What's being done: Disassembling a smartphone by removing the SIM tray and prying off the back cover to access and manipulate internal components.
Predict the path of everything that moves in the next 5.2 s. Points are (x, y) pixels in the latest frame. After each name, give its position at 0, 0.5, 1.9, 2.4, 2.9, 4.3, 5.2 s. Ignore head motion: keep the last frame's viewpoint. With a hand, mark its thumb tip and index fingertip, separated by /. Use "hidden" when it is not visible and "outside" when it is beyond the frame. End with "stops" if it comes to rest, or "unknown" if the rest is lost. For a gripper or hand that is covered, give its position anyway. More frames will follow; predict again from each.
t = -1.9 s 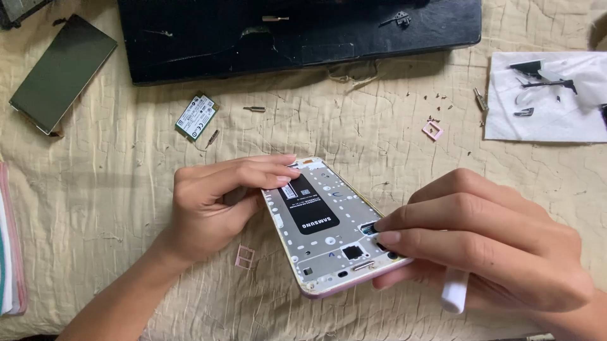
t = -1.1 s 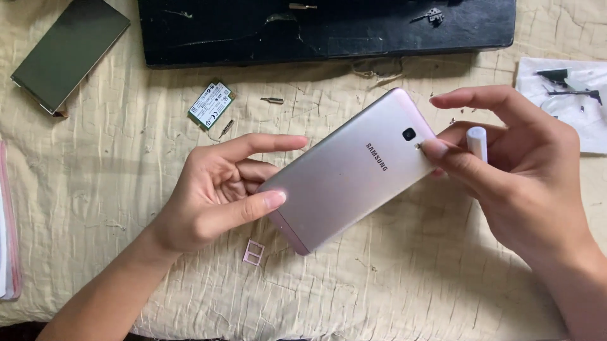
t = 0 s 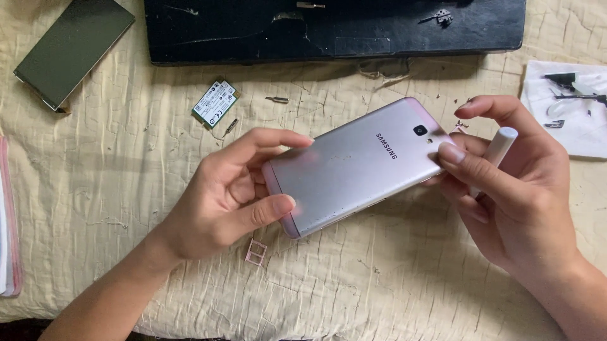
pink Samsung smartphone: (358, 167) (355, 170) (343, 183) (334, 179) (330, 182) (336, 173) (347, 169)
white precision screwdriver: (493, 159) (470, 151) (454, 163) (439, 163) (434, 170) (440, 168) (490, 186)
left hand: (290, 205)/(304, 150) (313, 211)/(302, 198) (251, 273)/(303, 206) (275, 195)/(286, 196) (255, 188)/(268, 188) (260, 180)/(266, 171) (278, 182)/(268, 162)
right hand: (448, 155)/(465, 121) (443, 149)/(452, 124) (430, 157)/(405, 169) (415, 168)/(392, 161) (417, 176)/(389, 167) (413, 176)/(384, 163) (447, 163)/(441, 163)

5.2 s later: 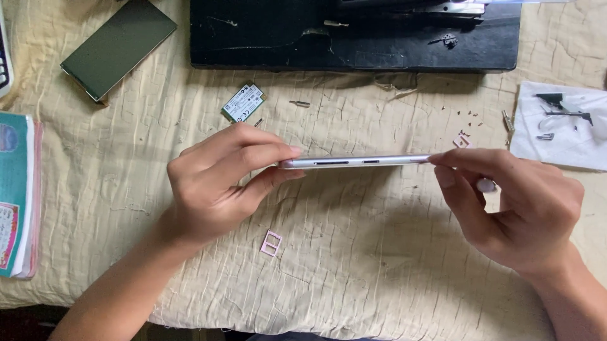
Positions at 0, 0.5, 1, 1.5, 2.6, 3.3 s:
pink Samsung smartphone: (360, 162) (351, 190) (314, 194) (320, 175) (337, 171) (346, 173)
white precision screwdriver: (486, 186) (424, 214) (368, 239) stops
larger pink two-slot SIM tray: (271, 243) (271, 243) (294, 223) (326, 194) (315, 184) (387, 148)
left hand: (301, 169)/(295, 149) (310, 206)/(304, 200) (273, 185)/(283, 192) (280, 168)/(273, 168) (283, 169)/(284, 169) (290, 169)/(286, 169)
right hand: (448, 162)/(442, 162) (352, 264)/(354, 256) (289, 241)/(256, 237) (337, 199)/(327, 180) (339, 203)/(316, 184) (382, 212)/(373, 158)

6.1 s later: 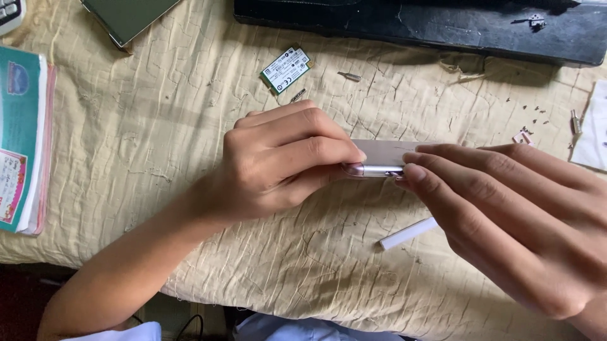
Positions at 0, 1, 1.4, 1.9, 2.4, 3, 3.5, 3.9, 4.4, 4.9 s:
pink Samsung smartphone: (417, 159) (415, 165) (420, 164) (443, 157) (454, 160) (441, 153) (436, 148) (429, 145) (439, 172) (441, 174)
left hand: (355, 159)/(357, 153) (359, 162)/(363, 154) (363, 166)/(359, 150) (367, 161)/(359, 152) (370, 173)/(364, 159) (364, 157)/(354, 144) (361, 155)/(355, 144) (368, 165)/(374, 135) (371, 179)/(374, 176) (363, 183)/(354, 165)
right hand: (428, 191)/(401, 169) (406, 174)/(398, 168) (375, 178)/(392, 155) (385, 171)/(395, 168) (411, 181)/(403, 164) (420, 148)/(421, 158) (558, 128)/(558, 129) (524, 152)/(527, 150) (517, 148)/(529, 140) (528, 147)/(534, 152)

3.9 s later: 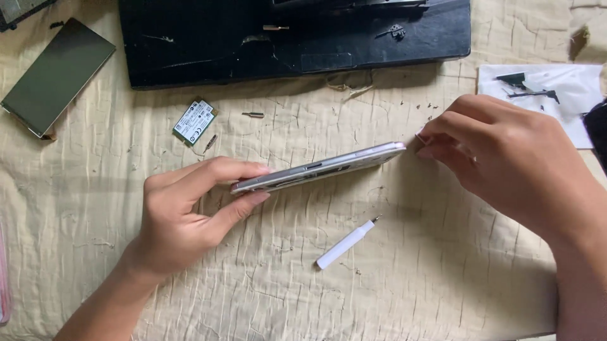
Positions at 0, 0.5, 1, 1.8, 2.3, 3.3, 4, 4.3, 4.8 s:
pink Samsung smartphone: (319, 169) (313, 198) (314, 199) (319, 197) (323, 194) (332, 202) (340, 206) stops
smaller pink SIM tray: (421, 139) (425, 128) (427, 135) (442, 138) (435, 141) (349, 221) (349, 227) stops
left hand: (269, 198)/(263, 172) (258, 217)/(256, 215) (257, 220)/(228, 212) (259, 211)/(256, 216) (269, 223)/(256, 207) (285, 246)/(279, 222) (295, 259)/(292, 236) (297, 263)/(292, 238) (297, 264)/(294, 239)
right hand: (428, 148)/(430, 145) (422, 145)/(431, 136) (434, 141)/(439, 144) (441, 153)/(459, 138) (447, 140)/(448, 127) (382, 318)/(358, 244) (381, 279)/(368, 248) (370, 282)/(365, 259) (360, 270)/(362, 259)

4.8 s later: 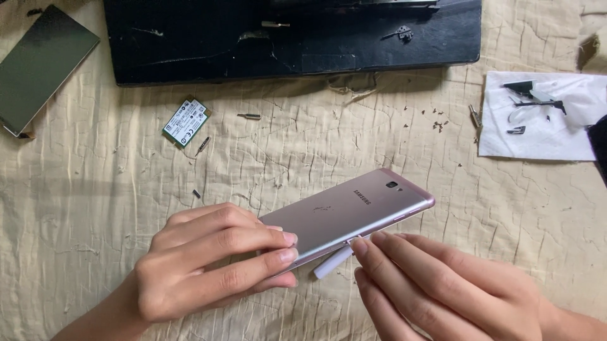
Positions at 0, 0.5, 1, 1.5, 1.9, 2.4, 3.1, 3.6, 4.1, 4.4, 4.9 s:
pink Samsung smartphone: (341, 218) (341, 217) (341, 216) (325, 216) (317, 215) (327, 210) (336, 185) (323, 191) stops
white precision screwdriver: (337, 260) (337, 260) (337, 260) (337, 260) (337, 260) (337, 260) (337, 260) (337, 260) (344, 261) (383, 203) (498, 111)
left hand: (297, 277)/(294, 250) (297, 274)/(294, 249) (299, 272)/(296, 245) (282, 261)/(279, 231) (273, 254)/(269, 225) (278, 240)/(274, 217) (280, 217)/(280, 194) (247, 170)/(247, 149) (182, 125)/(193, 113) (165, 105)/(182, 98) (201, 130)/(213, 127)
right hand: (363, 283)/(365, 272) (355, 276)/(352, 273) (355, 281)/(356, 267) (344, 225)/(342, 203) (333, 260)/(346, 215) (340, 245)/(329, 207) (377, 193)/(379, 159) (396, 163)/(392, 141) (360, 261)/(335, 243) (388, 211)/(398, 202) (461, 110)/(479, 124)

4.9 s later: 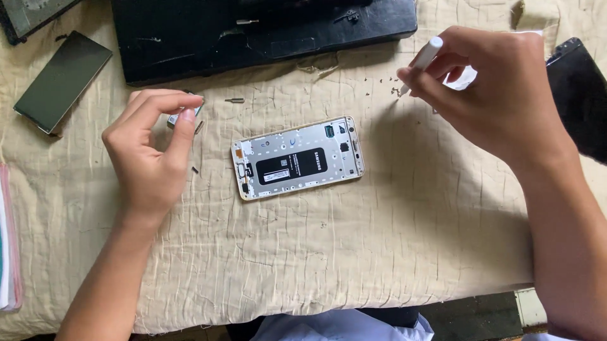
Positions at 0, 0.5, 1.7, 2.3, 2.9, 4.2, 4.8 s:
white precision screwdriver: (421, 64) (424, 73) (351, 172) (343, 173) (346, 176) (346, 175) (334, 175)
tiny screw: hidden hidden (304, 193) (298, 192) (300, 194) (301, 181) (302, 178)
left hand: (188, 107)/(198, 106) (305, 154)/(313, 140) (301, 194)/(291, 184) (293, 186)/(290, 178) (292, 183)/(289, 178) (303, 187)/(286, 163) (297, 176)/(292, 172)
right hand: (400, 72)/(416, 82) (403, 80)/(424, 90) (342, 192)/(346, 179) (335, 193)/(343, 179) (338, 195)/(349, 177) (351, 181)/(359, 166) (323, 208)/(342, 170)

